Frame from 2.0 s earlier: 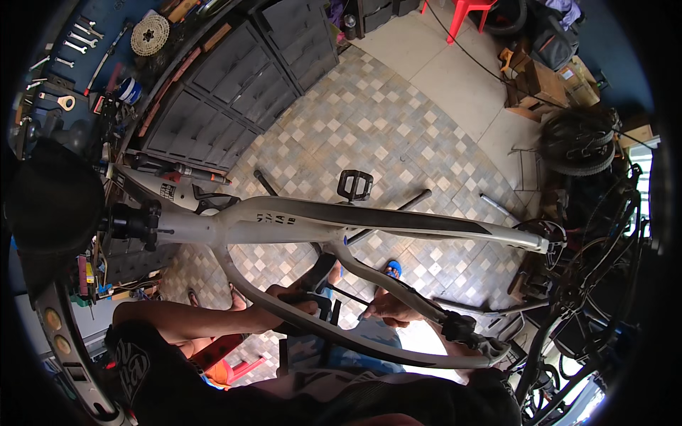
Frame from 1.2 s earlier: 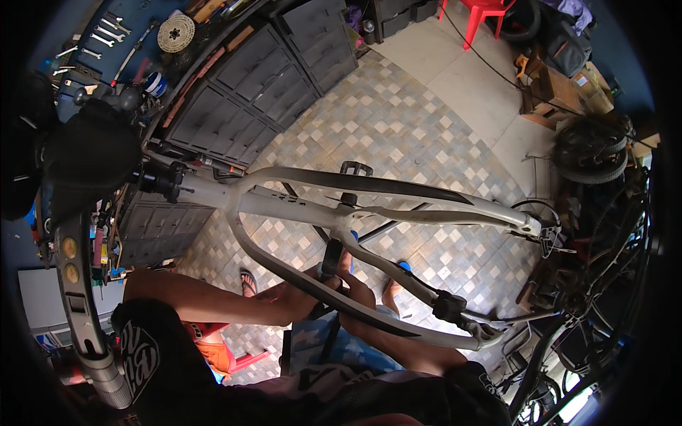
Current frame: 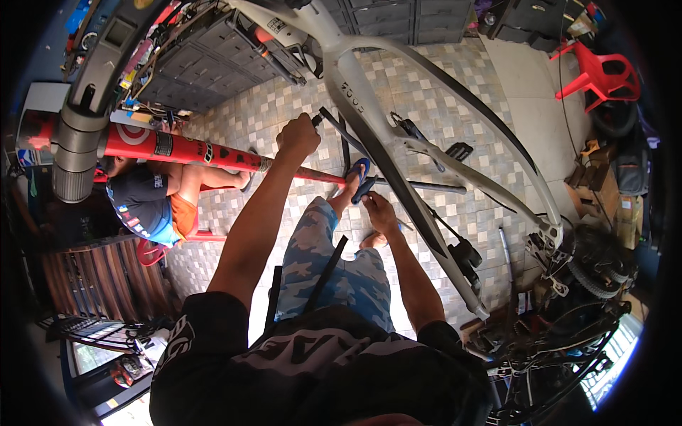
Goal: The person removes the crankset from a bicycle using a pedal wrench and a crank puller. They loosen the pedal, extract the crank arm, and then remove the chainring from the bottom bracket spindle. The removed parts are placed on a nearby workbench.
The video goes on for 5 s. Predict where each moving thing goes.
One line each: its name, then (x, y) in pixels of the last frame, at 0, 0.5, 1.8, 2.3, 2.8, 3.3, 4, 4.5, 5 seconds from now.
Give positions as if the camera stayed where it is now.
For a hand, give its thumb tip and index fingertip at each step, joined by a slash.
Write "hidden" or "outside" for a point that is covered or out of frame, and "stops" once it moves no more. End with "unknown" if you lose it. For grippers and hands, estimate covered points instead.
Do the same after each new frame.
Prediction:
blue-handled hex wrench: (371, 196) (365, 179) (368, 186) (350, 195) (367, 194) (366, 190) (362, 193) (354, 186) (354, 183)
black crankset with pedals: (341, 130) (352, 137) (358, 147) (359, 162) (344, 149) (389, 192) (383, 184) stops
left hand: (315, 131)/(305, 127) (319, 131)/(312, 128) (334, 143)/(327, 142) (322, 144)/(315, 147) (340, 162)/(324, 169) (393, 223)/(388, 225) (397, 234)/(389, 215) (391, 236)/(389, 222) (389, 234)/(387, 223)
right hand: (363, 198)/(365, 195) (358, 181)/(357, 181) (377, 189)/(377, 203) (374, 202)/(375, 213) (379, 205)/(379, 224) (398, 228)/(389, 223) (413, 222)/(396, 223) (357, 192)/(364, 174) (357, 195)/(369, 172)

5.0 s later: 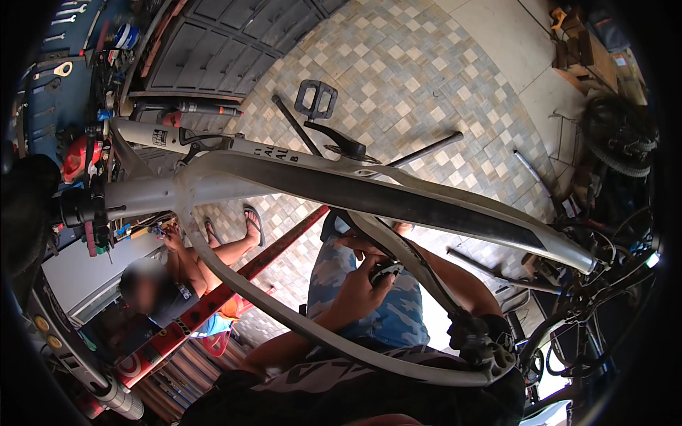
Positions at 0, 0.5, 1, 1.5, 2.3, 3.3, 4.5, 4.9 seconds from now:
blue-handled hex wrench: (337, 228) (333, 231) (333, 231) (334, 232) (340, 231) (335, 234) (349, 220) (341, 210)
black crankset with pedals: (360, 229) (363, 234) (364, 235) (358, 227) (361, 225) (363, 227) (331, 177) (331, 180)
left hand: (392, 276)/(387, 263) (392, 277)/(387, 262) (392, 277)/(387, 263) (392, 277)/(388, 261) (393, 270)/(388, 253) (386, 269)/(388, 252) (302, 190)/(298, 188) (319, 191)/(314, 191)
right hand: (344, 244)/(347, 202) (342, 247)/(344, 208) (343, 247)/(344, 211) (343, 250)/(343, 218) (350, 246)/(351, 218) (363, 242)/(360, 223) (340, 228)/(346, 221) (333, 227)/(337, 218)

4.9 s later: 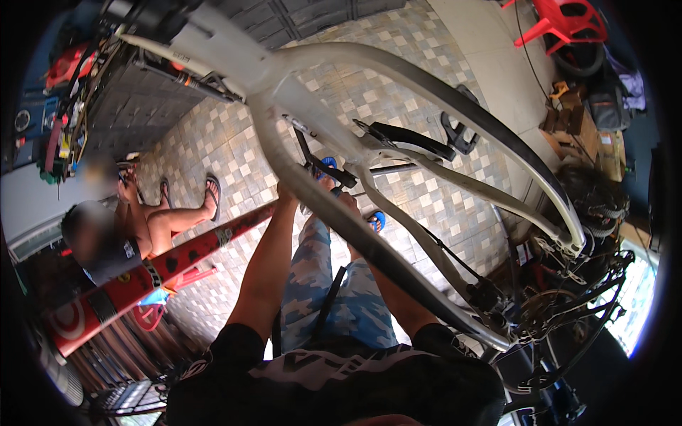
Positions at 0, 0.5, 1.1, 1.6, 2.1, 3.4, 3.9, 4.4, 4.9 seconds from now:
blue-handled hex wrench: (337, 192) (332, 205) (328, 208) (323, 206) (326, 206) hidden (335, 216) (347, 216) (348, 217)
black crankset with pedals: (322, 164) (327, 184) (308, 194) (303, 187) (307, 188) (299, 194) (305, 173) (370, 208) (372, 207)
left hand: (308, 171)/(301, 170) (319, 183)/(311, 181) (299, 176)/(291, 174) (276, 172)/(271, 163) (291, 168)/(285, 163) (276, 175)/(268, 168) (269, 180)/(257, 184) (376, 243)/(372, 251) (390, 253)/(383, 257)
right hand: (325, 206)/(329, 199) (324, 214)/(335, 214) (322, 213)/(326, 204) (322, 207)/(318, 196) (321, 208)/(325, 198) (355, 219)/(353, 220) (361, 226)/(364, 227) (392, 246)/(389, 237) (390, 253)/(383, 249)

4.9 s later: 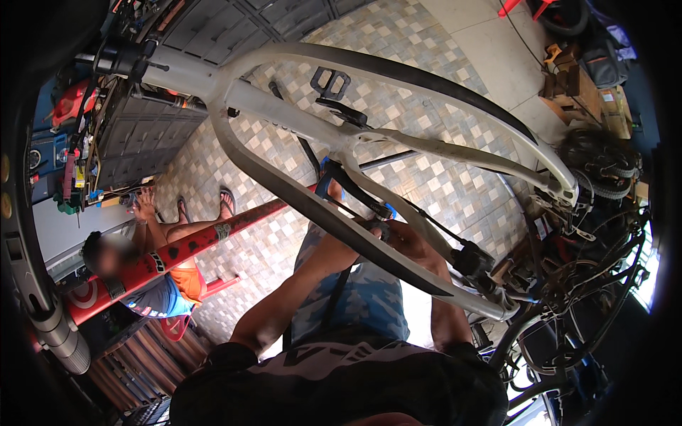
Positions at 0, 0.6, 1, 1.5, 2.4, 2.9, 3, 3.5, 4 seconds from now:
right hand: (386, 234)/(379, 231) (378, 245)/(372, 223) (387, 241)/(374, 222) (380, 238)/(376, 213) (381, 240)/(375, 226) (381, 241)/(372, 232) (385, 239)/(374, 229) (377, 209)/(364, 200) (331, 198)/(331, 203)

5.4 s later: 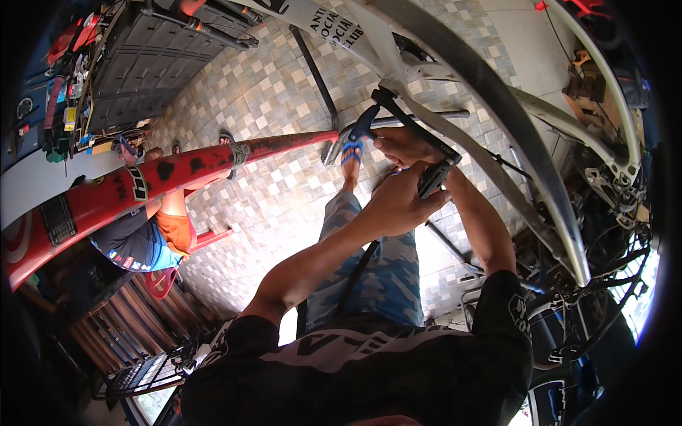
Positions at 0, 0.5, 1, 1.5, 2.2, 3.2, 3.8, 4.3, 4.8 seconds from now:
black crankset with pedals: (416, 126) (414, 125) (415, 123) (415, 128) (406, 132) (404, 127) (405, 127) (340, 81) (344, 85)
left hand: (445, 199)/(431, 176) (434, 198)/(438, 164) (425, 199)/(432, 154) (422, 208)/(430, 168) (398, 209)/(413, 177) (394, 206)/(412, 171) (393, 207)/(397, 176) (305, 99)/(281, 75) (303, 98)/(290, 82)
right hand: (374, 144)/(366, 144) (383, 143)/(376, 131) (383, 150)/(374, 136) (379, 154)/(368, 140) (369, 154)/(367, 129) (371, 151)/(363, 140) (357, 177)/(355, 170) (354, 142)/(363, 140) (353, 132)/(353, 133)

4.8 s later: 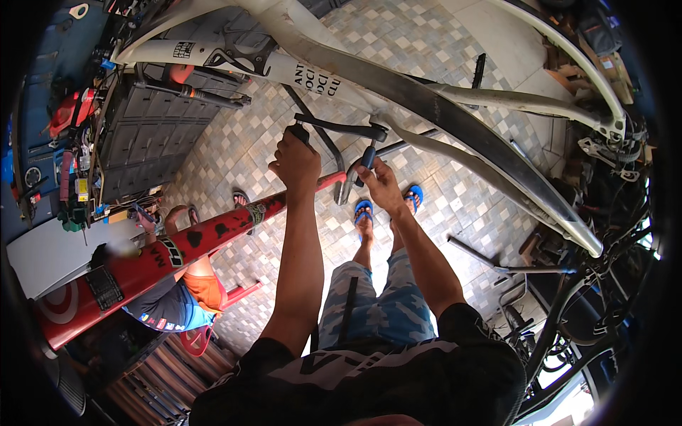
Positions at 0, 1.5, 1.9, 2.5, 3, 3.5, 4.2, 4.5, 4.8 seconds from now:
blue-handled hex wrench: (369, 162) (372, 161) (369, 160) (366, 162) (387, 173) (373, 162) (382, 217) (395, 216) (399, 211)
black crankset with pedals: (339, 127) (375, 140) (376, 140) (342, 132) (357, 138) (401, 147) (397, 144) (377, 136) (366, 133)
left hand: (304, 148)/(289, 134) (371, 161)/(372, 166) (373, 163)/(373, 163) (306, 148)/(300, 144) (348, 159)/(338, 163) (426, 200)/(410, 188) (424, 196)/(410, 187) (374, 171)/(363, 165) (359, 154)/(347, 143)
right hand: (357, 170)/(357, 171) (357, 160)/(365, 156) (361, 155)/(361, 165) (356, 153)/(362, 164) (352, 159)/(370, 164) (358, 182)/(357, 165) (368, 246)/(370, 229) (403, 245)/(394, 238) (391, 234)/(392, 217)

